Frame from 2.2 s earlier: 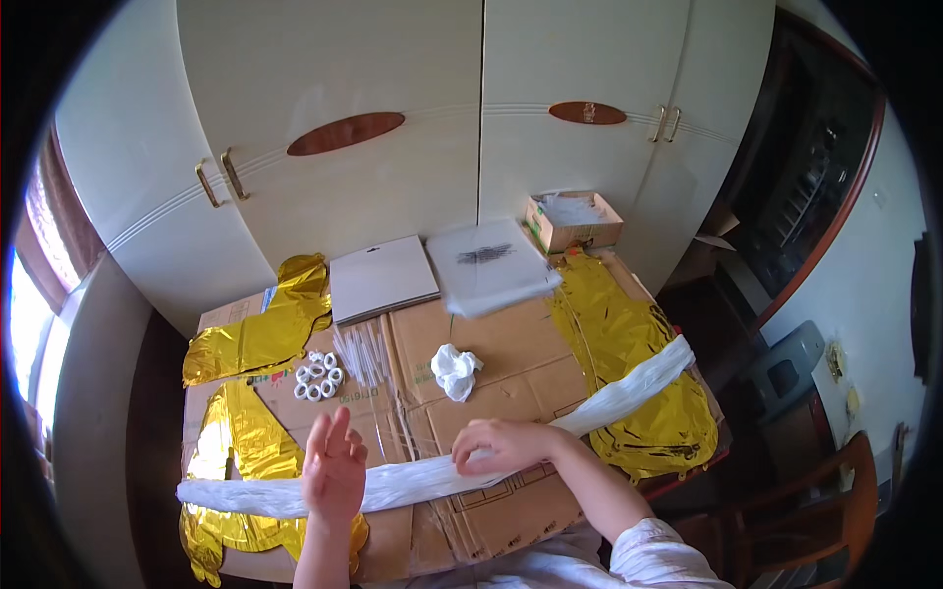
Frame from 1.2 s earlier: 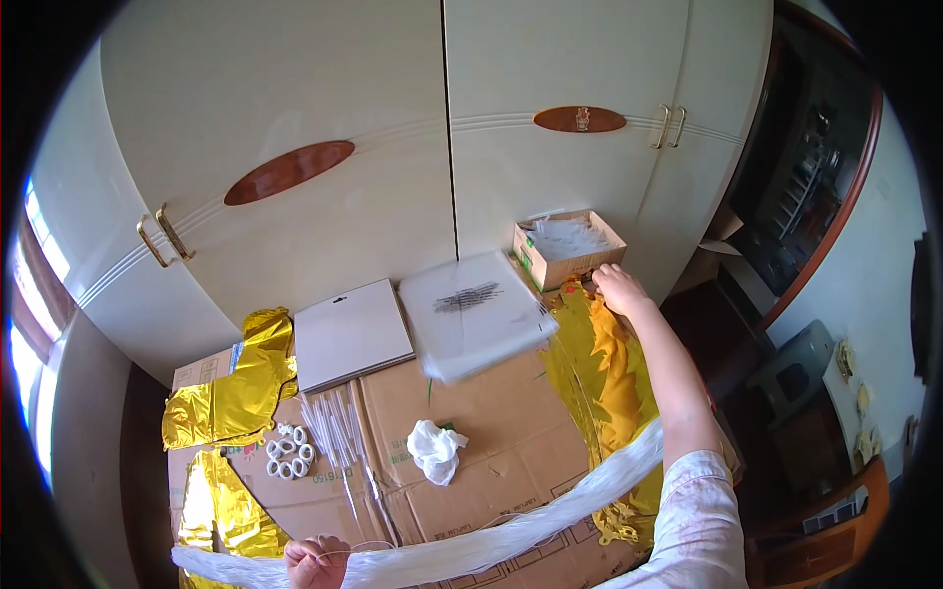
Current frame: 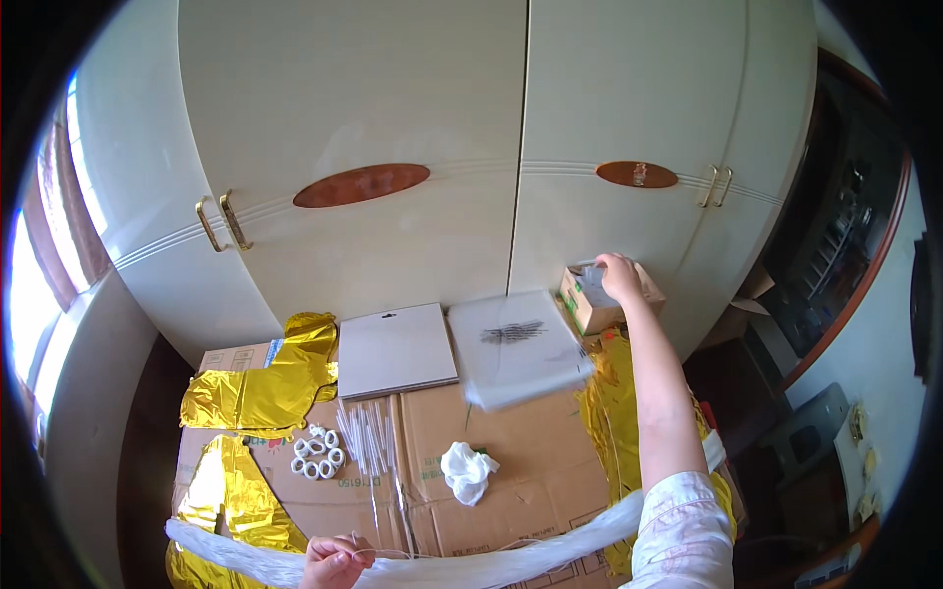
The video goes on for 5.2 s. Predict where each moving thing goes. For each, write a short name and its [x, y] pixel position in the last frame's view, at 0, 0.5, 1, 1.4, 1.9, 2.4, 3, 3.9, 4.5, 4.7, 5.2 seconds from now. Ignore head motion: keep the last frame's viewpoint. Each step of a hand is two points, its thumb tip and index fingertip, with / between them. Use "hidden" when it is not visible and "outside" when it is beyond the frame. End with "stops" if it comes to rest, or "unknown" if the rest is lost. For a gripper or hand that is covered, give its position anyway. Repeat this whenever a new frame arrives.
white ribbon strand: [362, 551] [363, 547] [362, 559] [364, 558] [366, 558] [365, 559] [379, 554] [414, 562] [404, 581] [414, 556] [360, 545]
left hand: [343, 554]/[356, 558] [338, 567]/[356, 571] [335, 565]/[356, 569] [332, 563]/[360, 565] [335, 565]/[362, 568] [334, 564]/[361, 566] [360, 569]/[379, 562] [387, 579]/[393, 582] outside/[382, 586] [418, 585]/[417, 558] [328, 552]/[330, 534]
right hand: [608, 269]/[600, 260] [603, 270]/[598, 270] [599, 269]/[595, 254] [572, 286]/[585, 272] [568, 292]/[582, 282] [607, 279]/[614, 269] [515, 382]/[509, 349] [444, 547]/[439, 550] [427, 582]/[425, 578] [427, 588]/[425, 583] outside/[437, 586]

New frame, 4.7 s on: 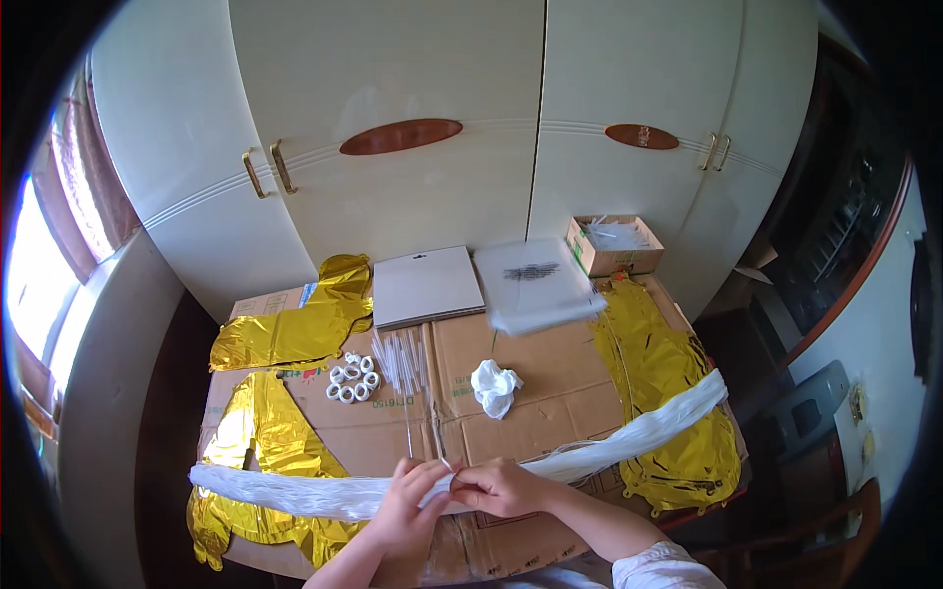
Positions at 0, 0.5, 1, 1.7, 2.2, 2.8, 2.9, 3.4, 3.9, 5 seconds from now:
white ribbon strand: [446, 465] [398, 451] [413, 451] [413, 489] [425, 476] [441, 495] [437, 496] [437, 477] [437, 460] [458, 483]
left hand: [449, 497]/[450, 466] [367, 458]/[370, 440] [409, 470]/[406, 437] [394, 499]/[401, 495] [414, 494]/[434, 487] [436, 492]/[444, 491] [423, 493]/[441, 499] [427, 487]/[444, 486] [429, 476]/[443, 465] [444, 495]/[457, 489]
right hand: [458, 498]/[456, 495] [472, 497]/[469, 495] [469, 501]/[466, 502] [464, 481]/[457, 483] [456, 490]/[452, 490] [456, 496]/[457, 498] [459, 487]/[458, 486] [452, 486]/[457, 484] [454, 498]/[455, 494] [460, 475]/[463, 471]

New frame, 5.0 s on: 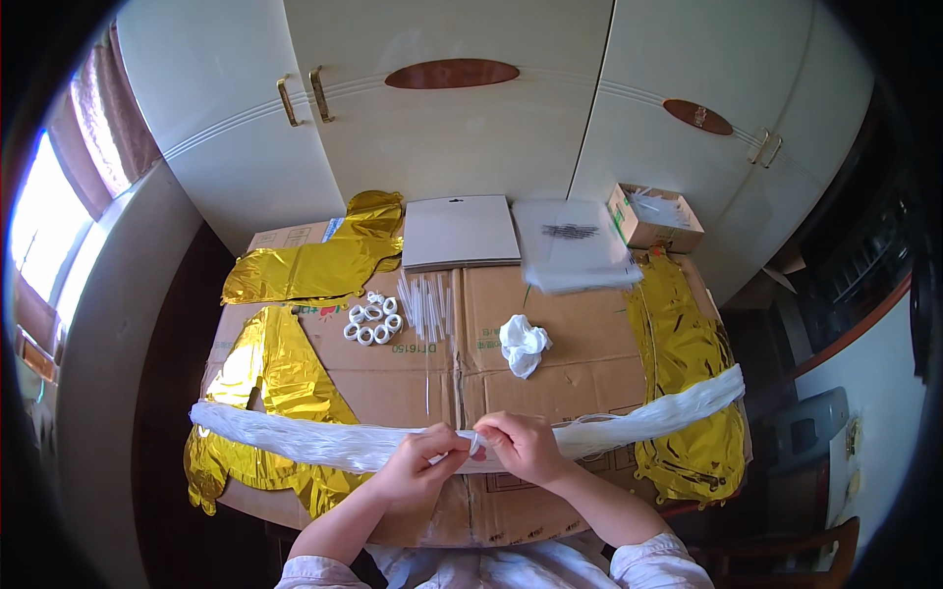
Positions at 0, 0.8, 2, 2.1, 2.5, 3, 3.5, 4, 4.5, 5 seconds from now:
white ribbon strand: [474, 443] [455, 416] [462, 420] [463, 420] [470, 439] [462, 446] [456, 439] [388, 378] [352, 337] [349, 338]
left hand: [457, 454]/[472, 449] [445, 431]/[462, 412] [453, 447]/[470, 416] [452, 447]/[468, 417] [463, 451]/[473, 444] [461, 455]/[464, 451] [460, 445]/[455, 437] [390, 379]/[391, 374] [365, 350]/[365, 344] [355, 350]/[359, 341]
right hand: [478, 435]/[481, 430] [463, 453]/[466, 448] [473, 437]/[475, 435] [473, 437]/[477, 435] [473, 435]/[487, 434] [472, 448]/[467, 441] [475, 442]/[475, 438] [474, 427]/[474, 421] stops

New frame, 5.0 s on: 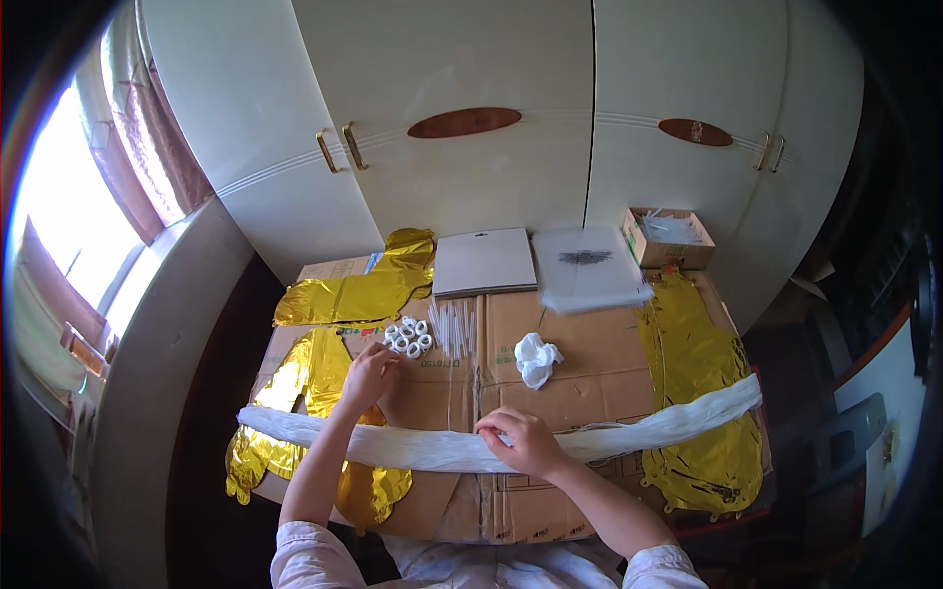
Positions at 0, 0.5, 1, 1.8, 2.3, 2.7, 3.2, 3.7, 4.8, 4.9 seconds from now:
white ribbon strand: hidden hidden [482, 437] [487, 432] [473, 473] [486, 563] [492, 511] stops
left hand: [393, 364]/[397, 357] [453, 398]/[458, 392] [470, 435]/[470, 429] [473, 436]/[473, 431] [462, 478]/[459, 475] [471, 572]/[473, 567] [336, 503]/[364, 475] [347, 477]/[379, 452] [330, 498]/[363, 474] [313, 518]/[343, 486]
right hand: [486, 432]/[484, 427] [493, 435]/[492, 433] [495, 440]/[498, 438] [494, 431]/[497, 425] [507, 570]/[497, 566] [553, 529]/[544, 508] [688, 505]/[673, 473] [680, 499]/[684, 470] stops

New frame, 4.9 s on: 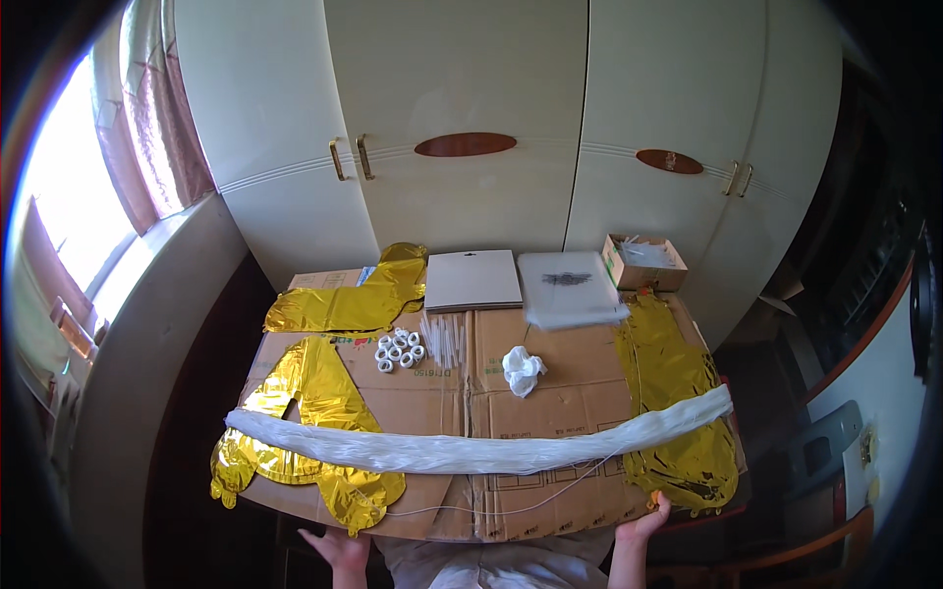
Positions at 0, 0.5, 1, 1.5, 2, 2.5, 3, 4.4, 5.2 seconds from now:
white ribbon strand: [483, 512] [483, 512] [483, 512] [476, 520] [463, 409] [461, 409] [467, 409] [459, 396] [465, 384]
left hand: [300, 525]/[330, 494] [308, 507]/[329, 485] [392, 577]/[401, 568] [462, 525]/[466, 517] [464, 428]/[464, 417] [465, 410]/[471, 406] [433, 411]/[435, 394] [426, 392]/[432, 399] [446, 369]/[443, 367]
right hand: [664, 493]/[658, 474] [668, 487]/[656, 471] [571, 537]/[561, 534] [484, 505]/[479, 497] [453, 451]/[453, 405] [461, 429]/[448, 382] [504, 418]/[504, 414] [479, 392]/[483, 388] [482, 385]/[489, 388]

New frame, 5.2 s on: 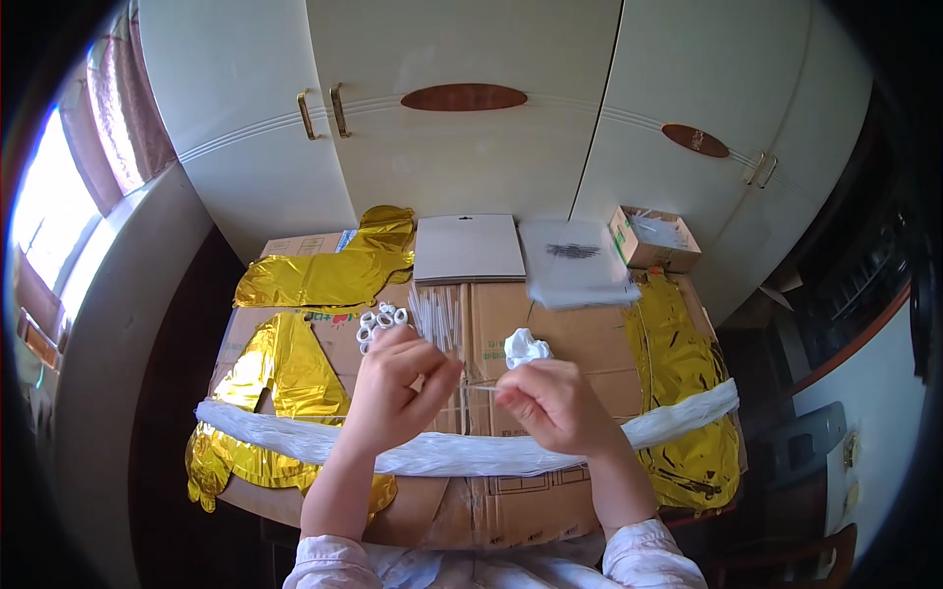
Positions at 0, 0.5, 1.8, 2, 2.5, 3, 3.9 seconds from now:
white ribbon strand: [471, 386] [470, 390] [468, 358] [459, 384] [476, 364] [486, 388] [484, 378]
left hand: [450, 371]/[447, 369] [447, 385]/[462, 387] [453, 358]/[452, 364] [447, 378]/[462, 393] [465, 371]/[474, 368] [473, 392]/[489, 393] [469, 386]/[491, 383]
right hand: [498, 396]/[506, 397] [497, 378]/[495, 376] [480, 400]/[477, 403] [478, 395]/[480, 399] [490, 390]/[488, 390] [493, 367]/[494, 362] [496, 361]/[496, 352]

